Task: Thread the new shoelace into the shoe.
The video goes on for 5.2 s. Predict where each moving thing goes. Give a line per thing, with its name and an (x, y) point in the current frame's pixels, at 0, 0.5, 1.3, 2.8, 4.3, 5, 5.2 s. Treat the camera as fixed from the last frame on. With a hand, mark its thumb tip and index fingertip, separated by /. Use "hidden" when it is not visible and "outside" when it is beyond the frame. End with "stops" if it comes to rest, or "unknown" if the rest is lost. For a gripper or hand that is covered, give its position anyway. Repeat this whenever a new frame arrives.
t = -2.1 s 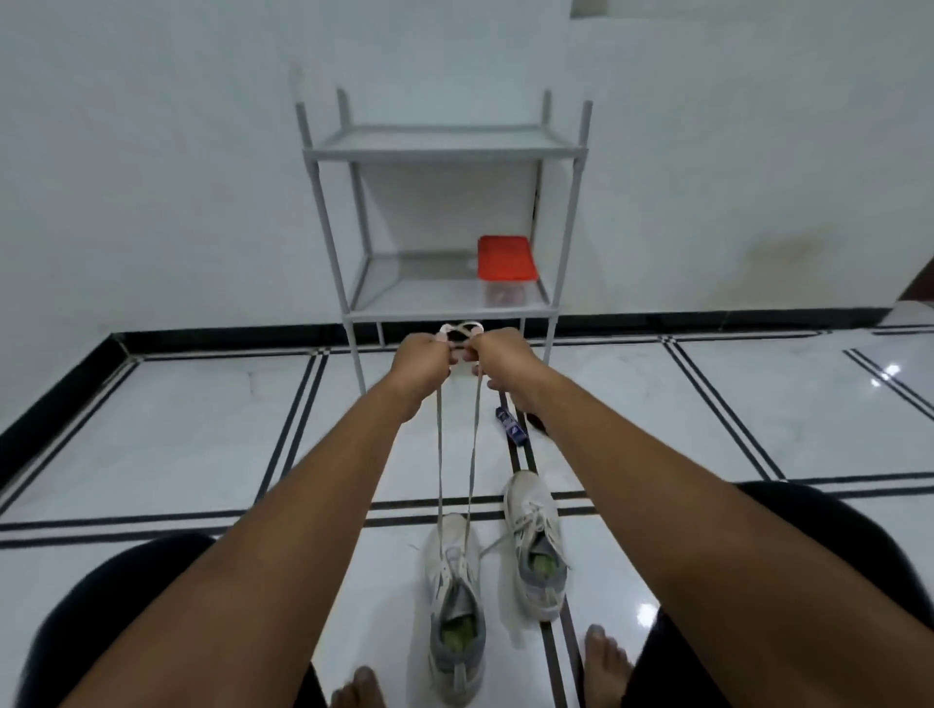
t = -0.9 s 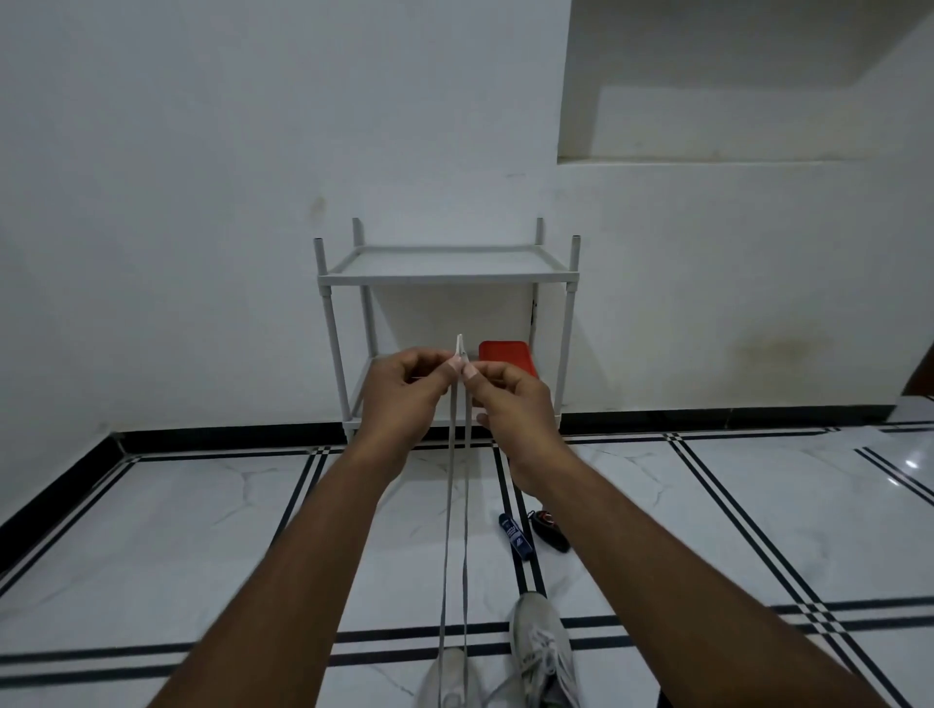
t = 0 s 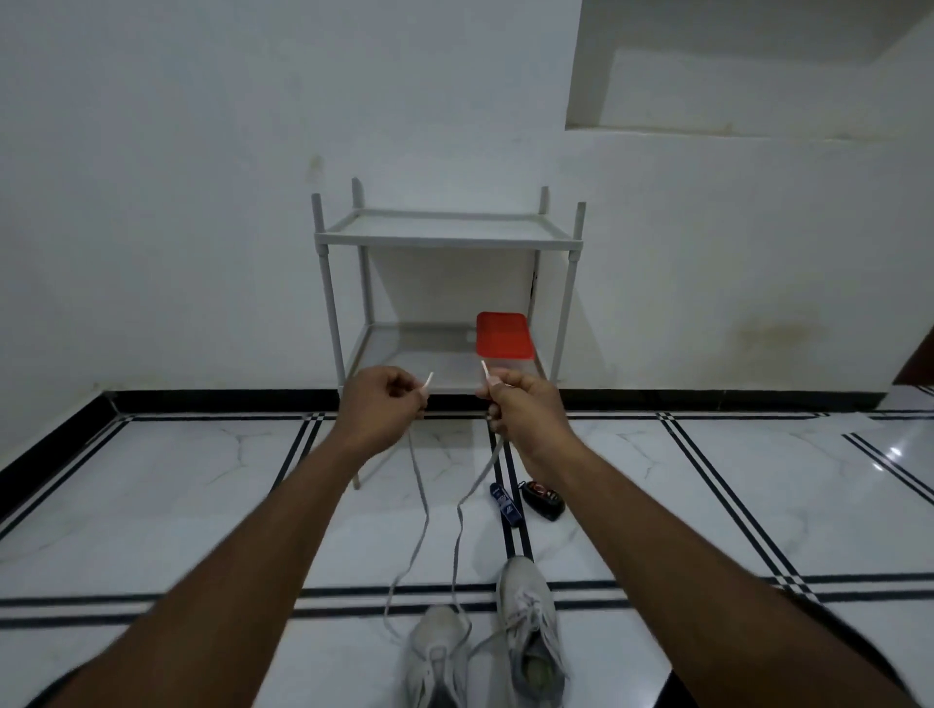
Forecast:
white shoelace: (461, 505) (458, 646) (424, 659) (433, 641) (433, 646) (449, 658) (450, 658)
white sneaker with green insole: (438, 660) (438, 660) (432, 662) (445, 646) (447, 680) stops
left hand: (423, 395)/(424, 398) (421, 629)/(414, 633) (414, 692)/(419, 679) (423, 632)/(409, 650) (431, 655)/(417, 633) (448, 665)/(447, 672) (450, 658)/(444, 671)
right hand: (492, 385)/(483, 385) (473, 600)/(463, 607) (443, 679)/(445, 693) outside/(466, 667) (452, 678)/(462, 682) (472, 674)/(478, 695) (473, 671)/(477, 701)

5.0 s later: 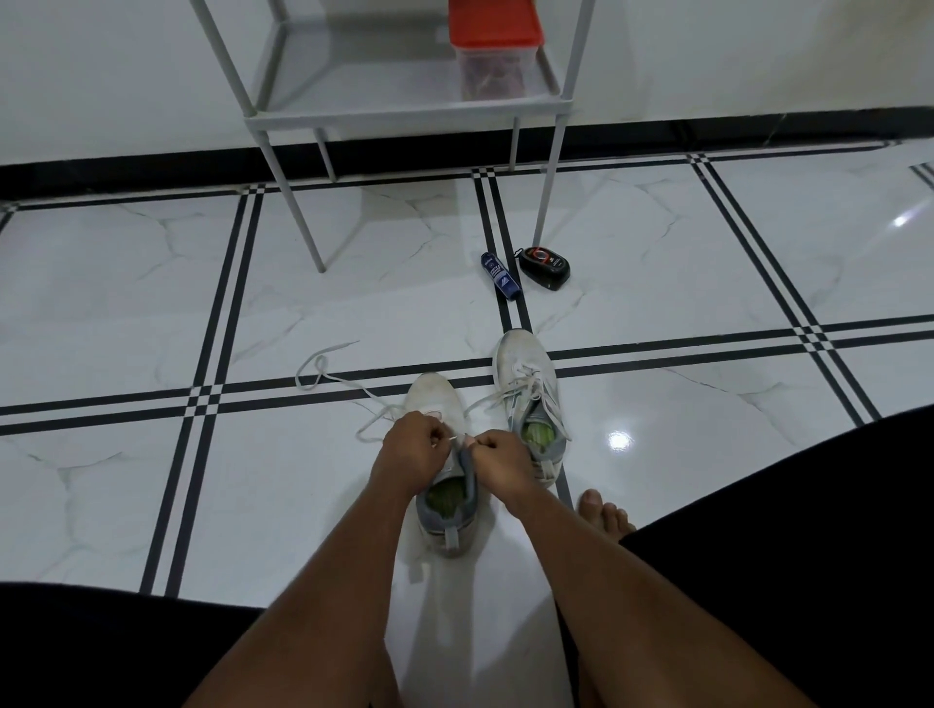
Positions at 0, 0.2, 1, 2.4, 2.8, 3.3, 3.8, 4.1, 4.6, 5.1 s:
white shoelace: (445, 434) (446, 433) (433, 422) (432, 426) (437, 410) (441, 376) (446, 380) (451, 408) (429, 413) (424, 417)
left hand: (445, 439)/(444, 445) (446, 433)/(441, 444) (434, 426)/(411, 439) (422, 459)/(419, 456) (432, 455)/(420, 459) (388, 297)/(441, 319) (446, 336)/(461, 351) (421, 373)/(413, 377) (411, 463)/(417, 449) (404, 473)/(418, 453)
right hand: (470, 444)/(478, 462) (471, 442)/(477, 466) (456, 433)/(462, 453) (439, 425)/(464, 457) (460, 356)/(459, 363) (427, 309)/(426, 328) (463, 290)/(447, 322) (486, 314)/(481, 319) (448, 411)/(456, 432) (429, 441)/(432, 449)

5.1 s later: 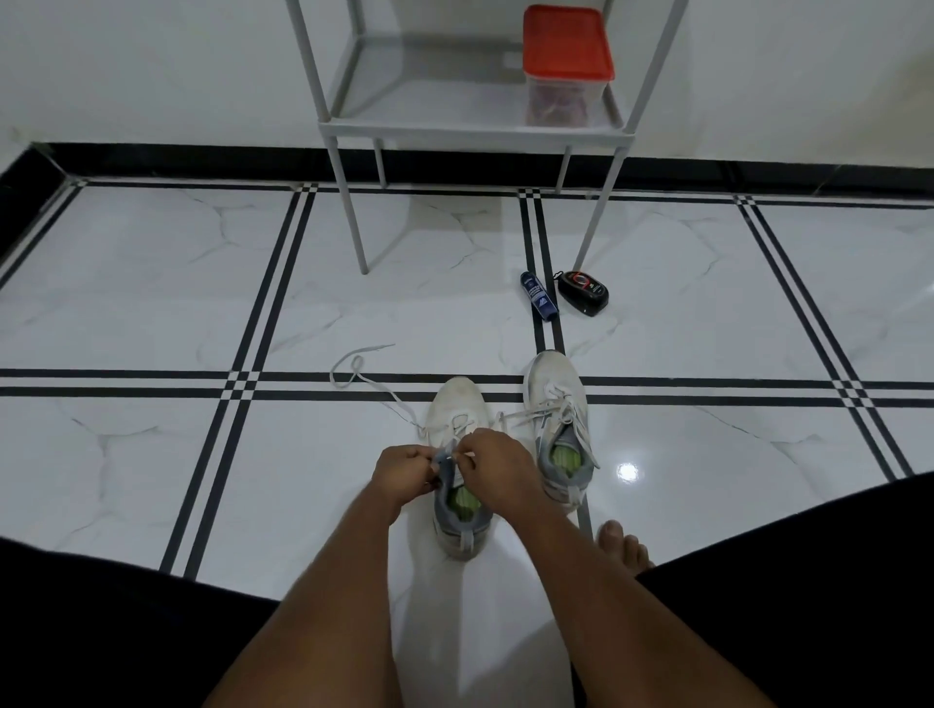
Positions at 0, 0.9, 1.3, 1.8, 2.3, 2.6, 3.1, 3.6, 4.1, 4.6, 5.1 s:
left hand: (430, 481)/(445, 463) (443, 466)/(450, 470) (424, 441)/(431, 449) (428, 447)/(435, 454) (396, 419)/(404, 428) (443, 448)/(451, 451) (429, 445)/(444, 435) (413, 460)/(389, 451) (454, 449)/(460, 445) (473, 444)/(477, 446) (472, 445)/(474, 457)
right hand: (459, 452)/(460, 461) (454, 488)/(499, 442) (444, 511)/(496, 483) (441, 511)/(501, 470) (441, 507)/(494, 478) (441, 505)/(494, 475) (440, 503)/(493, 476) (459, 479)/(495, 471) (489, 461)/(490, 465) (498, 464)/(494, 464) (488, 465)/(485, 467)

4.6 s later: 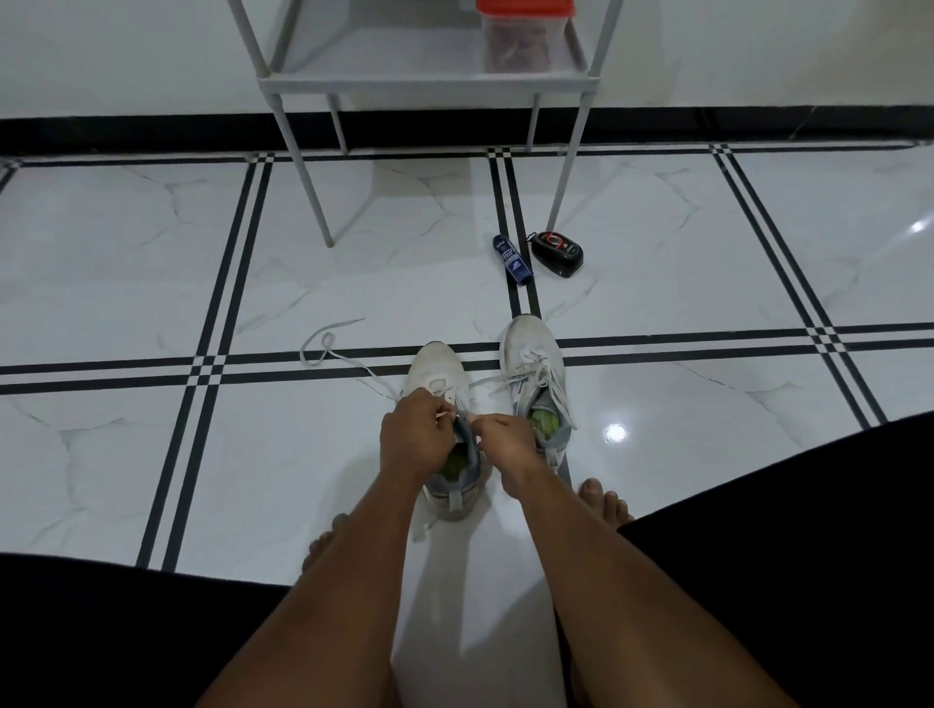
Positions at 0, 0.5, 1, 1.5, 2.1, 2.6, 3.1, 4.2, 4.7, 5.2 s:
white shoelace: (442, 394) (439, 392) (437, 392) (439, 388) (431, 397) (427, 408) (426, 394) stops
white sneaker with green insole: (447, 431) (441, 424) (438, 422) (437, 423) (430, 424) (427, 422) (428, 422) stops
left hand: (448, 414)/(452, 416) (447, 414)/(450, 426) (441, 423)/(449, 418) (439, 427)/(442, 408) (427, 435)/(408, 449) (414, 434)/(417, 437) (418, 430)/(418, 424) (400, 415)/(404, 421) (408, 432)/(397, 441) (370, 337)/(374, 332)
right hand: (475, 431)/(471, 432) (466, 433)/(463, 435) (464, 431)/(456, 431) (464, 428)/(455, 435) (458, 394)/(459, 408) (447, 412)/(460, 432) (457, 381)/(467, 408) (438, 423)/(465, 419) (435, 423)/(467, 414) (448, 373)/(442, 378)

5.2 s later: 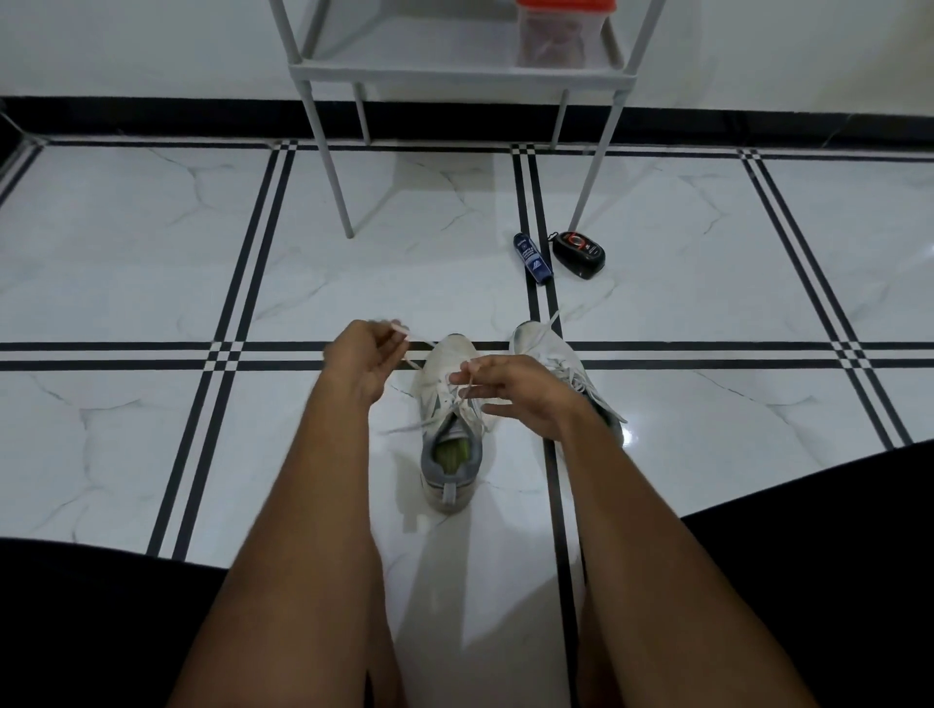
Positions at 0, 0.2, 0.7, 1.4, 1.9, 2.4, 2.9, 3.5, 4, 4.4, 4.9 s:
white shoelace: (450, 391) (455, 392) (446, 374) (463, 376) (445, 386) (451, 404) (464, 412) (462, 420) (462, 415) stops
white sneaker with green insole: (452, 423) (452, 423) (452, 423) (452, 423) (453, 423) (454, 436) (461, 437) (460, 443) stops
left hand: (390, 332)/(395, 326) (351, 354)/(316, 356) (353, 338)/(334, 342) (470, 372)/(465, 352) (407, 360)/(411, 359) (445, 406)/(448, 411) (452, 411)/(452, 421) (446, 424)/(453, 419) (454, 426)/(461, 418) (450, 419)/(430, 436) (451, 424)/(428, 427)
right hand: (468, 372)/(461, 376) (469, 363)/(468, 370) (473, 366)/(478, 379) (478, 364)/(475, 371) (459, 381)/(473, 404) (470, 422)/(473, 428) (480, 436)/(477, 430) (480, 439)/(469, 429) (471, 422)/(465, 423) (482, 417)/(481, 433) (473, 388)/(489, 420)

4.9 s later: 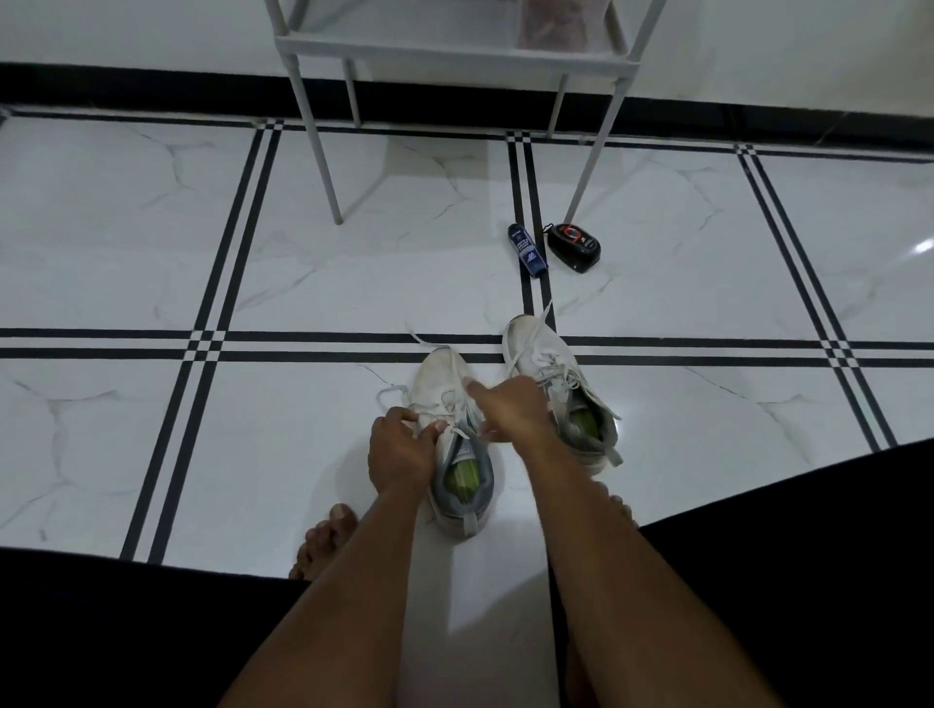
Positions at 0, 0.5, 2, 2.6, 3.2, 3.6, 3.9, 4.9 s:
white shoelace: (452, 407) (467, 414) (485, 362) (482, 380) (463, 417) (461, 419) (458, 420) (453, 421)
left hand: (442, 420)/(419, 422) (443, 421)/(418, 423) (495, 288)/(507, 316) (458, 365)/(447, 366) (454, 452)/(441, 446) (452, 449)/(448, 440) (439, 447)/(439, 447) (438, 444)/(445, 442)
right hand: (465, 383)/(481, 416) (510, 320)/(502, 350) (509, 237)/(495, 303) (526, 301)/(514, 300) (473, 422)/(465, 424) (474, 422)/(469, 429) (471, 433)/(466, 445) (466, 431)/(460, 428)

